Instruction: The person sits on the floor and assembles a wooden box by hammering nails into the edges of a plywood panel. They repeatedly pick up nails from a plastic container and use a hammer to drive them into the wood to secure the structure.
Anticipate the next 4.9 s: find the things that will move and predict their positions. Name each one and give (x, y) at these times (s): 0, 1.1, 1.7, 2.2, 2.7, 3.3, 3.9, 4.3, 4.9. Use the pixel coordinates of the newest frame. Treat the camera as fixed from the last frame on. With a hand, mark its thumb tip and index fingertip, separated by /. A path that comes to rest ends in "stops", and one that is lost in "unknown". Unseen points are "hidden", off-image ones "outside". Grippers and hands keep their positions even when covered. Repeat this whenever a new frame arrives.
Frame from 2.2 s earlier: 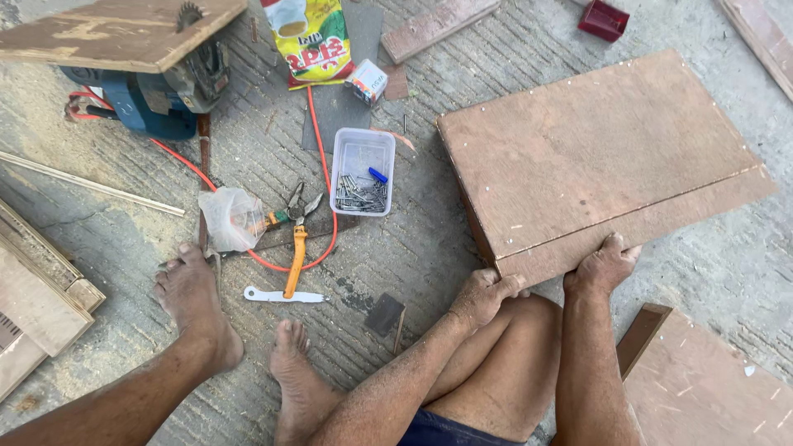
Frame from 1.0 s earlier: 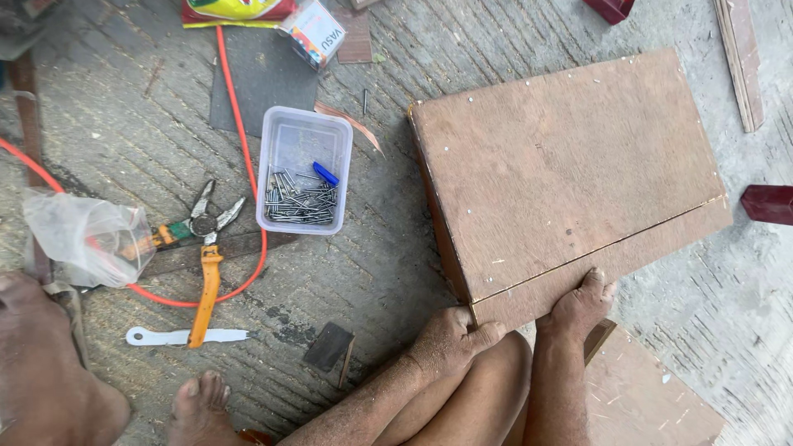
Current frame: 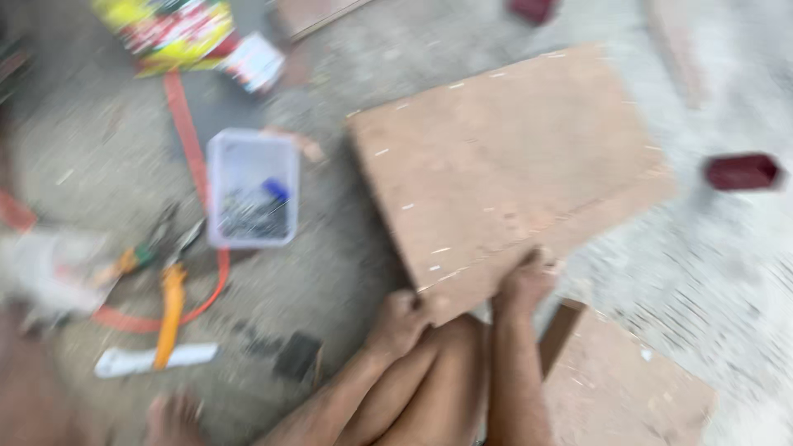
plywood box: (502, 167) (489, 167) (505, 165) (504, 162) (511, 164) (495, 163) (515, 170) (502, 195) (500, 203)
narrow plywood strip: (558, 243) (527, 255) (541, 248) (544, 249) (544, 253) (555, 252) (544, 254) (473, 271) (478, 270)
left hand: (444, 303)/(438, 315) (423, 294)/(415, 318) (429, 296)/(429, 309) (414, 299)/(419, 319) (423, 294)/(408, 318) (483, 306)/(489, 282) (454, 306)/(469, 277) (378, 281)/(406, 258) (388, 274)/(403, 247)
right hand: (542, 249)/(553, 241) (655, 153)/(656, 170) (658, 155)/(659, 175) unknown

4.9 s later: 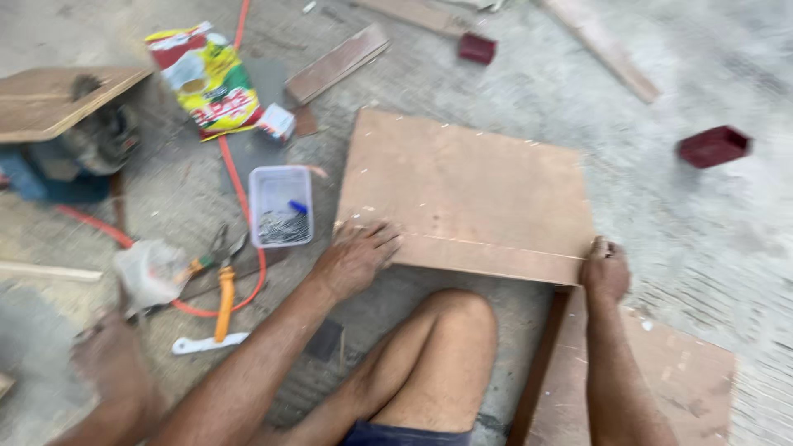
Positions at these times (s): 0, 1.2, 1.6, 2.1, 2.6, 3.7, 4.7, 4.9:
narrow plywood strip: (468, 256) (479, 253) (494, 254) (450, 248) (484, 246) (482, 254) stops
small steel nail: hidden hidden hidden hidden hidden (342, 221) (384, 229) (394, 232)
left hand: (386, 262)/(397, 240) (394, 250)/(403, 235) (406, 241)/(414, 228) (396, 252)/(404, 236) (287, 223)/(291, 222) (343, 225)/(342, 227) (373, 230)/(373, 224) (391, 239)/(394, 221)
right hand: (605, 235)/(609, 240) (547, 291)/(561, 262) (432, 257)/(427, 227) (431, 254)/(427, 227) (420, 245)/(428, 227) (405, 263)/(417, 231) (402, 264)/(407, 234) (402, 263)/(405, 235)

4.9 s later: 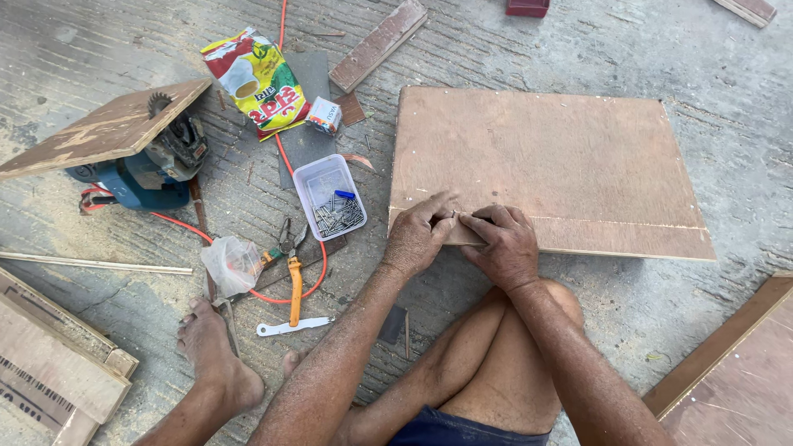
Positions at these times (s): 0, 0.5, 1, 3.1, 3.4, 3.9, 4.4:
wooden-handled hammer: hidden hidden hidden outside outside (113, 259) (392, 288)
small steel nail: (454, 214) (457, 220) (457, 223) hidden (476, 209) (462, 216) (455, 227)
left hand: (451, 222)/(453, 203) (454, 226)/(455, 214) (456, 223)/(456, 214) (257, 439)/(240, 428) (251, 331)/(237, 325) (118, 326)/(98, 306) (392, 302)/(390, 285)
right hand: (464, 247)/(466, 217) (460, 249)/(463, 222) (461, 234)/(461, 223) (473, 208)/(473, 197) (473, 222)/(478, 214) (458, 227)/(462, 220) (456, 237)/(462, 232)

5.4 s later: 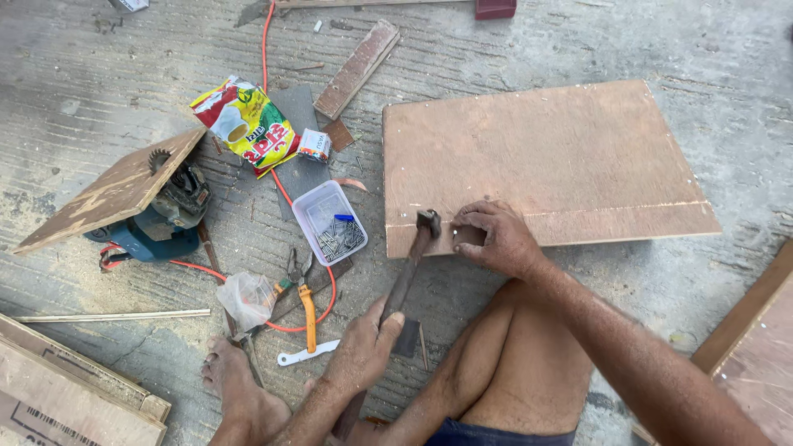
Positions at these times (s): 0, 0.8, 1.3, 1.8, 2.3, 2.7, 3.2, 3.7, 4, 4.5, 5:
wooden-handled hammer: (392, 312) (390, 311) (397, 307) (385, 296) (388, 306) (393, 308) (387, 303) (382, 292) (309, 308) (344, 288) (359, 320)
left hand: (400, 314)/(393, 290) (396, 319)/(393, 296) (402, 300)/(394, 276) (396, 297)/(392, 275) (390, 319)/(383, 302) (389, 311)/(383, 311) (392, 303)/(380, 290) (387, 301)/(379, 287) (356, 300)/(370, 308) (361, 299)/(356, 278) (372, 307)/(370, 318)
right hand: (459, 249)/(456, 222) (463, 256)/(464, 208) (465, 241)/(459, 204) (465, 258)/(461, 206) (476, 234)/(461, 202) (471, 244)/(461, 208) (461, 253)/(459, 204) (477, 239)/(458, 201) (466, 259)/(460, 206) (466, 251)/(459, 203) (481, 255)/(459, 198)

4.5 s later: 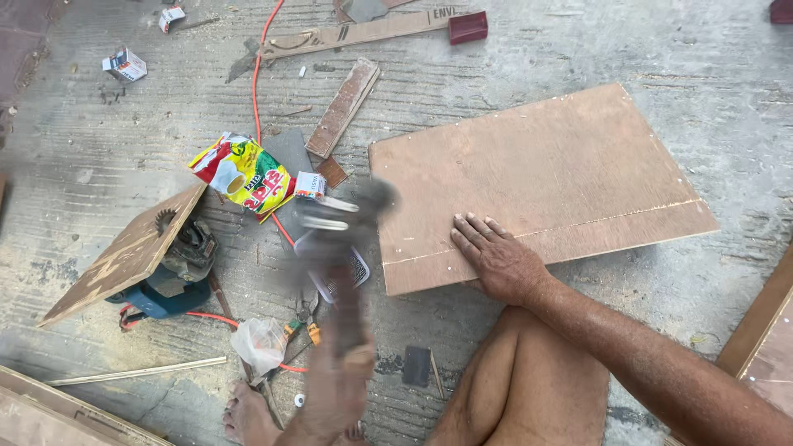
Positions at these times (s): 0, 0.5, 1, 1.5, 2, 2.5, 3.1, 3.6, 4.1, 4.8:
wooden-handled hammer: (347, 328) (369, 354) (411, 398) stops
left hand: (365, 337)/(359, 316) (381, 339)/(381, 349) (383, 371)/(373, 378) (317, 325)/(319, 319) (350, 274)/(353, 275) (354, 271)/(356, 271) (343, 260)/(340, 258) (345, 256)/(345, 256) (353, 254)/(356, 254) (358, 265)/(360, 252)
right hand: (467, 274)/(455, 227) (483, 276)/(454, 222) (477, 268)/(459, 227) (479, 270)/(458, 232) (488, 277)/(459, 236) (478, 281)/(456, 235) (471, 278)/(462, 227) (472, 278)/(463, 229) (474, 274)/(467, 228) (485, 230)/(479, 215)

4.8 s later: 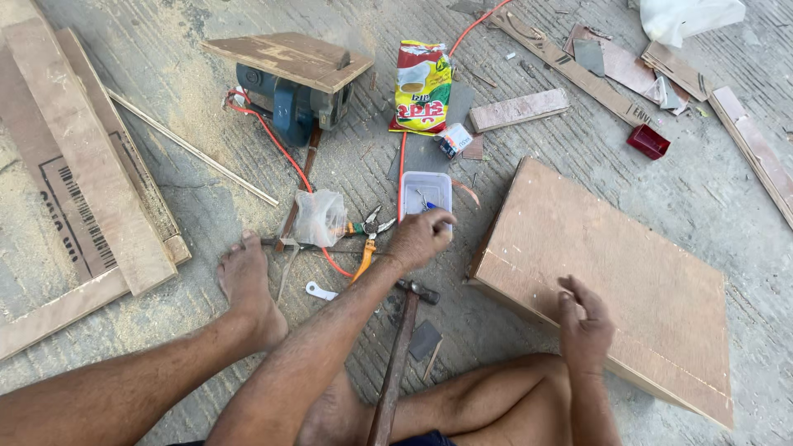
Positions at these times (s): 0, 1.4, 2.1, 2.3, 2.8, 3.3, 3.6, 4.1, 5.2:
wooden-handled hammer: (395, 365) (395, 365) (386, 334) (418, 323) (449, 335) (439, 324) (449, 311) (423, 297) (357, 345)
small steel nail: (447, 225) (509, 258) (502, 261) (503, 265) (501, 268) (496, 268) stops
left hand: (443, 233)/(448, 226) (393, 336)/(381, 324) (393, 362)/(383, 330) (424, 358)/(408, 305) (453, 356)/(446, 326) (437, 352)/(432, 323) (433, 356)/(435, 318) (403, 336)/(399, 310) (388, 372)/(400, 366)
right hand: (564, 294)/(567, 280) (505, 263)/(506, 261) (498, 267)/(498, 262) (496, 267)/(498, 262) (492, 272)/(498, 265) (489, 272)/(491, 266) (514, 254)/(525, 233) (508, 245)/(523, 222) (505, 247)/(519, 225)

